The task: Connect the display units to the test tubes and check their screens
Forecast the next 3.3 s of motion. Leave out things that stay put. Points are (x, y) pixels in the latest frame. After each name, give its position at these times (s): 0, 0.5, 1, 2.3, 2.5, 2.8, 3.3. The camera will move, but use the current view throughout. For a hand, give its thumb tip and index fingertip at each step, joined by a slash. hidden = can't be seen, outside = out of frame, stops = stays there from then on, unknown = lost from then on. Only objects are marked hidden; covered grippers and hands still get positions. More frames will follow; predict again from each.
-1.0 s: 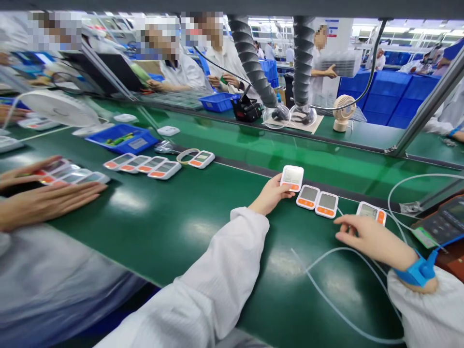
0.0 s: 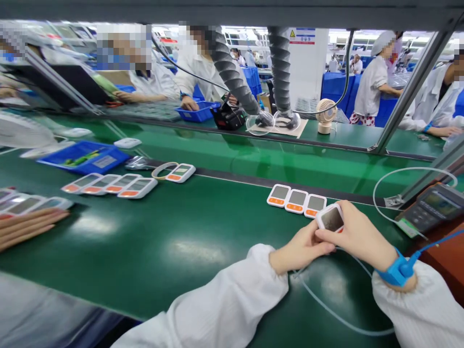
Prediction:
white display unit with orange buttons: (278, 195) (278, 195) (278, 195) (281, 195) (280, 198) (278, 198) (292, 163)
white display unit with orange buttons: (331, 219) (319, 218) (295, 192) (266, 188) (264, 190) (262, 190) hidden
thin translucent test tube: (349, 239) (349, 239) (349, 239) (318, 239) (321, 239) stops
thin translucent test tube: hidden hidden (352, 233) (314, 251) (316, 248) (318, 243) (317, 240)
left hand: (335, 246)/(336, 221) (316, 217)/(320, 221) (300, 203)/(298, 196) (289, 203)/(282, 185) (289, 207)/(280, 188) (282, 209)/(280, 189) (297, 171)/(290, 157)
right hand: (322, 227)/(331, 215) (333, 218)/(328, 225) (343, 210)/(344, 194) (327, 243)/(330, 239) (329, 240)/(332, 242) stops

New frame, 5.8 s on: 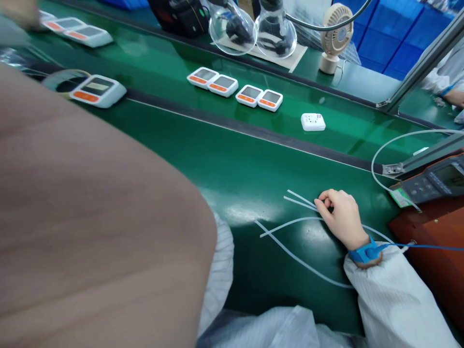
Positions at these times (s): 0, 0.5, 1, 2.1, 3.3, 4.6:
white display unit with orange buttons: (22, 163) (22, 163) (22, 163) (114, 169) (251, 182) (256, 181)
white display unit with orange buttons: outside outside outside (69, 162) (208, 171) (209, 170)
white display unit with orange buttons: outside outside outside outside (175, 161) (175, 161)
white display unit with orange buttons: outside outside outside outside (141, 146) (141, 146)
thin translucent test tube: (304, 200) (306, 203) (299, 211) (306, 205) (301, 206) (302, 206)
right hand: (317, 200)/(320, 205) (307, 209)/(313, 208) (309, 216)/(316, 216) (313, 214)/(319, 211) (309, 213)/(312, 208) (310, 213)/(313, 209)

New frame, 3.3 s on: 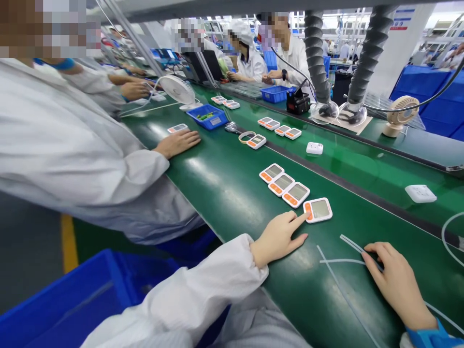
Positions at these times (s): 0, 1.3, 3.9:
left hand: (305, 235)/(309, 215) (292, 217)/(290, 201) unknown

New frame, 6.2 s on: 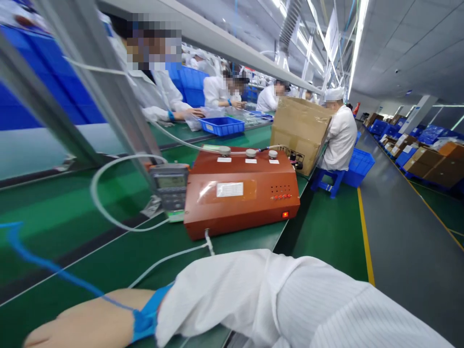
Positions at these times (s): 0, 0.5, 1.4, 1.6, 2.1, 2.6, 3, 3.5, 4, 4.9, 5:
thin translucent test tube: hidden outside outside outside outside outside outside outside outside (97, 296) (97, 295)

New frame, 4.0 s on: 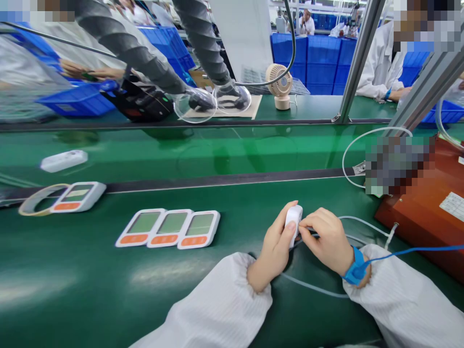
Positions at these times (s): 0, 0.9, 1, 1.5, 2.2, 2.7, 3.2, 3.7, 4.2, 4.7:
white display unit with orange buttons: (293, 225) (300, 214) (300, 214) (300, 214) (300, 215) (300, 215) (300, 215) (300, 214) (303, 209) (334, 185)
thin translucent test tube: (307, 228) (338, 205) (338, 205) (338, 205) (338, 205) (338, 205) (338, 205) (338, 205) (344, 210) (351, 204)
left hand: (293, 220)/(297, 205) (302, 224)/(294, 198) (301, 225)/(293, 198) (303, 226)/(295, 199) (303, 226)/(296, 200) (303, 226)/(295, 200) (303, 226)/(295, 199) (303, 227)/(295, 200) (304, 224)/(292, 195) (305, 231)/(309, 224)
right hand: (302, 224)/(301, 234) (303, 218)/(304, 199) (304, 217)/(304, 200) (302, 220)/(300, 204) (303, 220)/(300, 203) (303, 220)/(300, 203) (303, 221)/(300, 203) (302, 220)/(300, 205) (309, 211)/(310, 193) (343, 192)/(346, 174)

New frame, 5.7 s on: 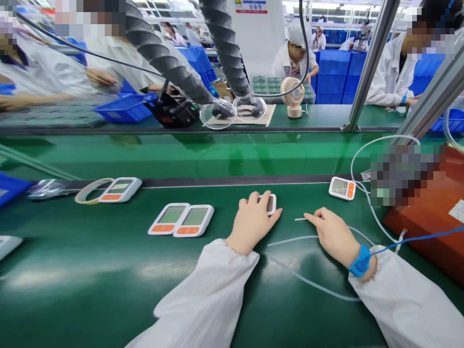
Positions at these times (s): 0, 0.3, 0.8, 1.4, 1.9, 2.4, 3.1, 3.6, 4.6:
white display unit with orange buttons: (266, 204) (281, 216) (295, 225) (298, 226) (298, 227) (297, 228) (298, 228) (299, 228) (293, 217)
thin translucent test tube: (303, 219) (308, 215) (314, 230) (315, 224) (316, 224) (316, 226) (316, 233) (318, 230) (310, 210)
left hand: (278, 208)/(269, 193) (281, 200)/(292, 201) (297, 209)/(305, 205) (301, 214)/(308, 206) (303, 219)/(309, 208) (302, 219)/(310, 208) (303, 221)/(308, 208) (303, 218)/(309, 209) (298, 209)/(295, 206)
right hand: (321, 223)/(304, 215) (315, 216)/(310, 217) (307, 227)/(302, 228) (312, 223)/(309, 228) (311, 223)/(309, 229) (312, 226)/(308, 233) (309, 229)/(308, 238) (312, 227)/(310, 235) (304, 232)/(303, 209)

